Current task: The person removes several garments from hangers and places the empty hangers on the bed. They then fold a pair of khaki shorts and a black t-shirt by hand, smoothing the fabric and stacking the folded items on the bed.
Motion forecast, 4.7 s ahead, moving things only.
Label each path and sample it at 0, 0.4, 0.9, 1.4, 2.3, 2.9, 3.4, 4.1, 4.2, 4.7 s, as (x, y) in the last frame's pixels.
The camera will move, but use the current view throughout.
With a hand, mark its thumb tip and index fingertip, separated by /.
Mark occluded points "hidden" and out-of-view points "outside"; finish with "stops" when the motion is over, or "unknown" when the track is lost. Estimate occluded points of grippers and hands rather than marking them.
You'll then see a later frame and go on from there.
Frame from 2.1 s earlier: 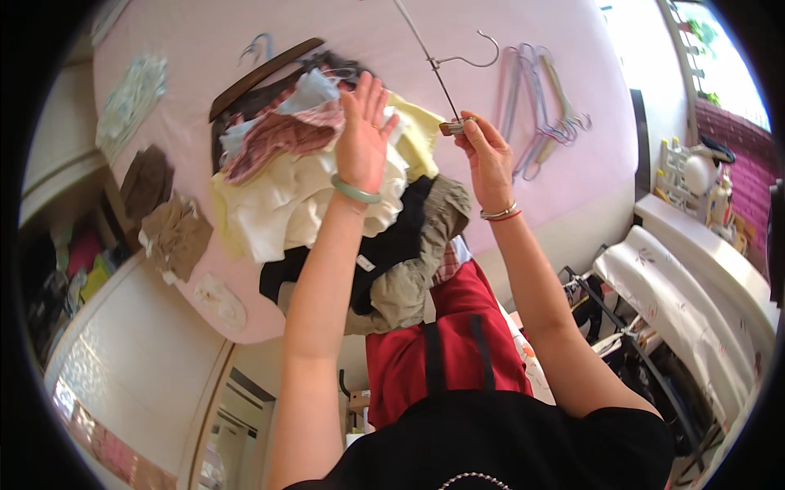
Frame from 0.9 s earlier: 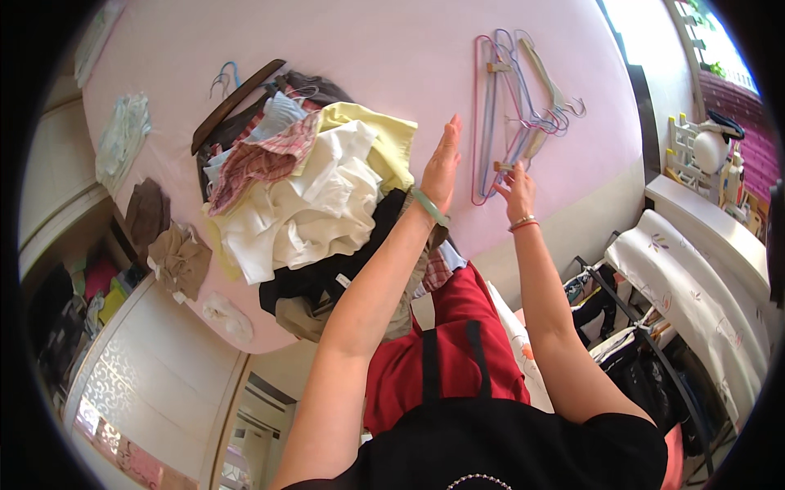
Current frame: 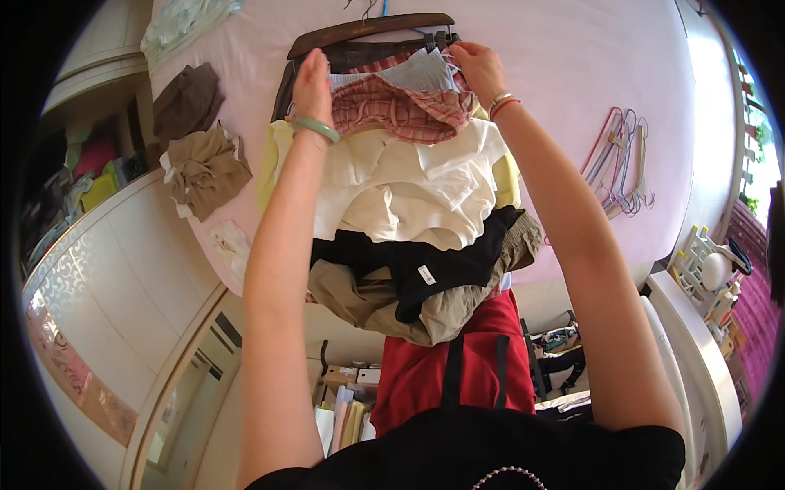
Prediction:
dark wooden clip hanger: (370, 29) (368, 33) (355, 54) (361, 64) (372, 129) (431, 166) (586, 209) (603, 176) (594, 172) (584, 165)
light blue shorts: (399, 73) (377, 81) (372, 91) (371, 107) (367, 113) (392, 75) stops
left hand: (315, 54)/(316, 51) (296, 68)/(288, 75) (276, 85)/(290, 89) (289, 136)/(286, 119) (285, 157)/(272, 139) (328, 145)/(335, 126) (529, 140)/(526, 137) (595, 175)/(575, 166) (587, 176)/(568, 168) (581, 183)/(566, 178)
right hand: (450, 46)/(449, 48) (432, 44)/(441, 49) (438, 45)/(445, 63) (452, 76)/(447, 66) (466, 116)/(460, 98) (529, 195)/(539, 154) (619, 286)/(608, 251) (580, 221)/(586, 209) (574, 216)/(579, 206) (569, 217)/(568, 211)

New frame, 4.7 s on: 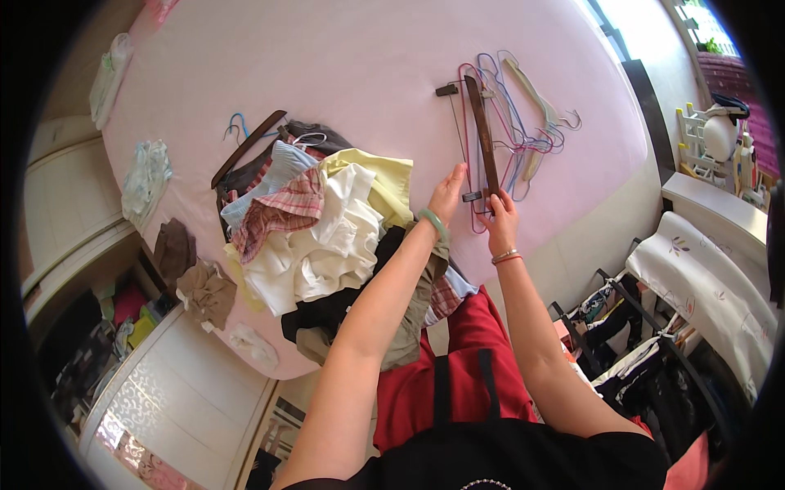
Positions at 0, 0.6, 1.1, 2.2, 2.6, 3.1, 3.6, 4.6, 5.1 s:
dark wooden clip hanger: (248, 143) (248, 143) (248, 143) (249, 154) (247, 167) (229, 187) (218, 178) (463, 133) (467, 134)
light blue shorts: (272, 178) (272, 178) (279, 202) (278, 192) stops
dark red plaid pants: (255, 184) (255, 184) (255, 184) (273, 183) (274, 193) (270, 197) (272, 170) stops
left hand: (458, 163)/(463, 163) (311, 151)/(313, 142) (266, 168)/(263, 158) (217, 204)/(218, 206) (215, 206)/(226, 206) (198, 237)/(208, 225) (176, 226)/(182, 215) (458, 160)/(449, 146) (458, 169)/(451, 152)
right hand: (493, 195)/(497, 188) (382, 160)/(377, 159) (311, 200)/(300, 194) (274, 162)/(278, 156) (279, 176)/(279, 167) (288, 175)/(289, 166) (292, 175)/(292, 167) (475, 208)/(473, 204) (467, 200)/(462, 198)

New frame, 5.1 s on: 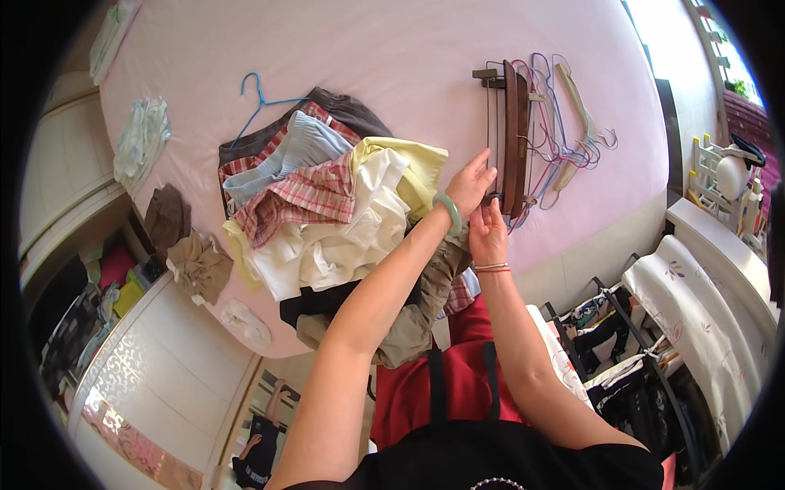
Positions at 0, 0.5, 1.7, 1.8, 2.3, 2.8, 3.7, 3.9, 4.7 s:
blue wire hanger: (264, 105) (264, 105) (266, 115) (264, 120) (261, 135) (345, 57) (527, 133) (489, 141) (480, 151)
dark gray pants: (325, 105) (325, 105) (284, 133) (282, 134) (288, 144) (303, 118) stops
left hand: (494, 170)/(487, 149) (370, 133)/(371, 115) (246, 158)/(245, 148) (244, 162)/(243, 153) (224, 172)/(221, 171) (265, 167)/(264, 149) (528, 202)/(515, 171) (496, 192)/(490, 169) (525, 185)/(507, 159)
right hand: (495, 200)/(489, 197) (503, 210)/(495, 209) (273, 118)/(283, 105) (267, 122)/(280, 113) (297, 128)/(295, 128) (337, 53)/(321, 28) (544, 163)/(526, 154) (516, 166)/(504, 157) (514, 213)/(507, 216)

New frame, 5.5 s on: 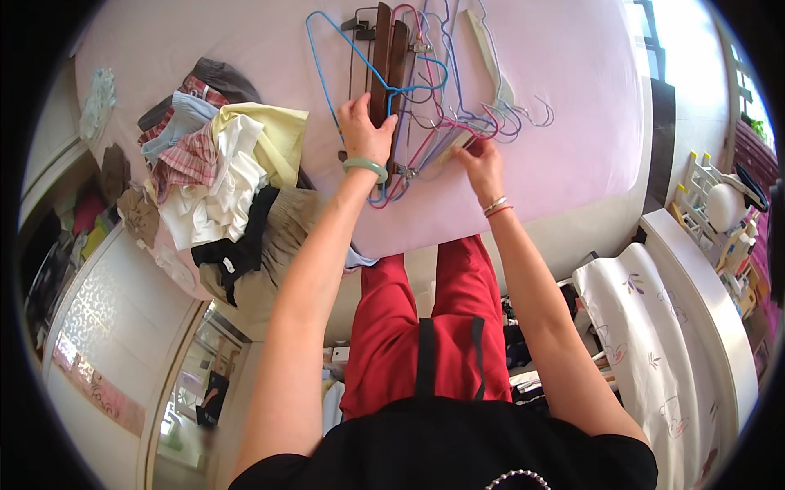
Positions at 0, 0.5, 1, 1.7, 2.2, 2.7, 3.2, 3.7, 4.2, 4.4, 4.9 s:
dark wooden clip hanger: (397, 83) (421, 79) (530, 85) (582, 88) (587, 85) (572, 94) (565, 108) stops
dark wooden clip hanger: (381, 73) (405, 71) (517, 75) (569, 82) (575, 79) (557, 89) (550, 104) stops
blue wire hanger: (362, 92) (374, 95) (464, 87) (528, 96) (547, 93) stops
bunch of pastel hangers: (456, 98) (468, 91) (562, 96) (601, 115) (606, 111) (594, 115) (593, 127) stops
khaki shorts: (282, 245) (282, 245) (282, 245) (282, 245) (282, 245) (282, 245) (282, 245) (289, 257) (296, 254) stops
left hand: (394, 115)/(367, 91) (417, 132)/(386, 100) (515, 122)/(497, 92) (549, 139)/(553, 110) (550, 142)/(556, 115) (483, 185)/(489, 157) (316, 270)/(319, 253) (255, 253)/(244, 233) (267, 256)/(259, 239) (271, 256)/(256, 236) (267, 275)/(249, 251)
right hand: (457, 148)/(466, 143) (453, 152)/(457, 135) (553, 150)/(553, 135) (577, 166)/(580, 160) (536, 158)/(540, 135) (528, 144)/(533, 135) (349, 203)/(348, 185) (309, 218)/(306, 182) (315, 221)/(316, 206) (306, 230)/(313, 225) (311, 237)/(318, 235)

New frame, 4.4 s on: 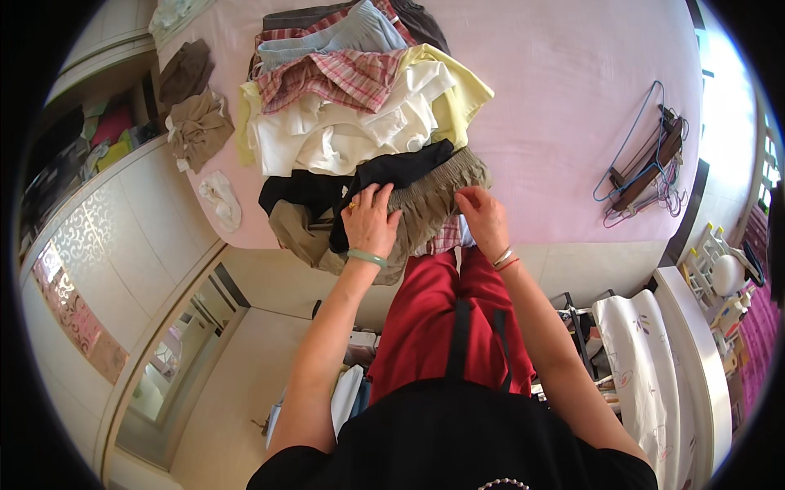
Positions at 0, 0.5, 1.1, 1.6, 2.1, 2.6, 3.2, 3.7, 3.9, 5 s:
khaki shorts: (415, 218) (410, 215) (385, 191) (399, 190) (457, 201) (603, 167) (558, 157) (509, 179) (468, 195) (252, 312)
pile of mixed clothes: (356, 132) (356, 132) (356, 132) (358, 114) (400, 113) (544, 63) (552, 87) stops
light blue shorts: (337, 37) (337, 37) (337, 37) (383, 39) (439, 24) hidden hidden hidden hidden hidden
dark gray pants: (325, 12) (325, 12) (325, 12) (391, 38) hidden hidden hidden hidden hidden hidden
left hand: (396, 211)/(390, 185) (388, 230)/(382, 198) (318, 151)/(296, 131) (332, 151)/(309, 143) (354, 159)/(368, 149) (553, 73)/(538, 57) (484, 152)/(476, 129) (452, 276)/(474, 267) (451, 334)/(475, 336) (190, 316)/(157, 292)
right hand: (459, 195)/(461, 193) (453, 204)/(453, 205) (475, 151)/(486, 141) unknown

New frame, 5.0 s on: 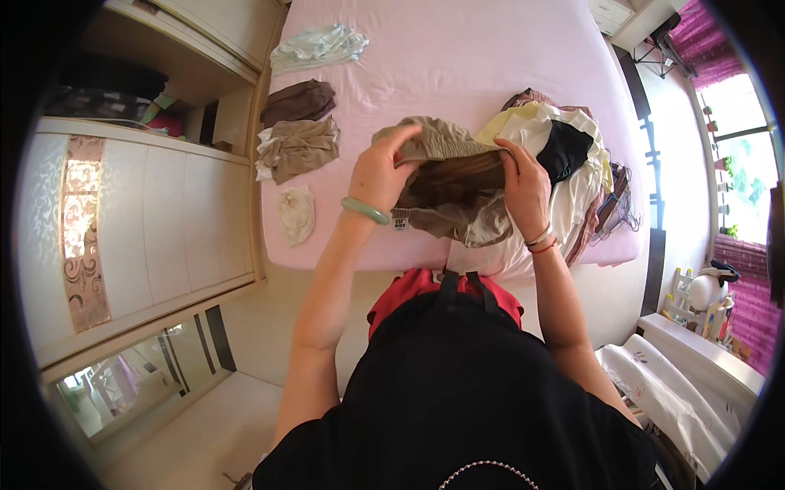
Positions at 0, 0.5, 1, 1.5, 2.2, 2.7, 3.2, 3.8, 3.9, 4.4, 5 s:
khaki shorts: (448, 181) (452, 206) (444, 186) (505, 187) (533, 195) (532, 199) (473, 200) (509, 165) (506, 158) (523, 139) (409, 149)
left hand: (419, 159)/(416, 131) (451, 138)/(443, 129) (458, 131)/(449, 123) (561, 260)/(586, 222) (566, 264)/(566, 259) (495, 169)/(494, 156) (380, 152)/(380, 138) (435, 167)/(434, 167) (469, 173)/(470, 179) (457, 170)/(463, 172) (425, 125)/(423, 121)
right hand: (503, 154)/(499, 141) (462, 218)/(457, 205) (457, 181)/(453, 172) (506, 149)/(493, 135) (521, 206)/(510, 179) (472, 166)/(475, 136) (505, 243)/(488, 198) (540, 134)/(521, 114) (537, 124)/(520, 105) (593, 155)/(596, 127) (558, 151)/(548, 154)

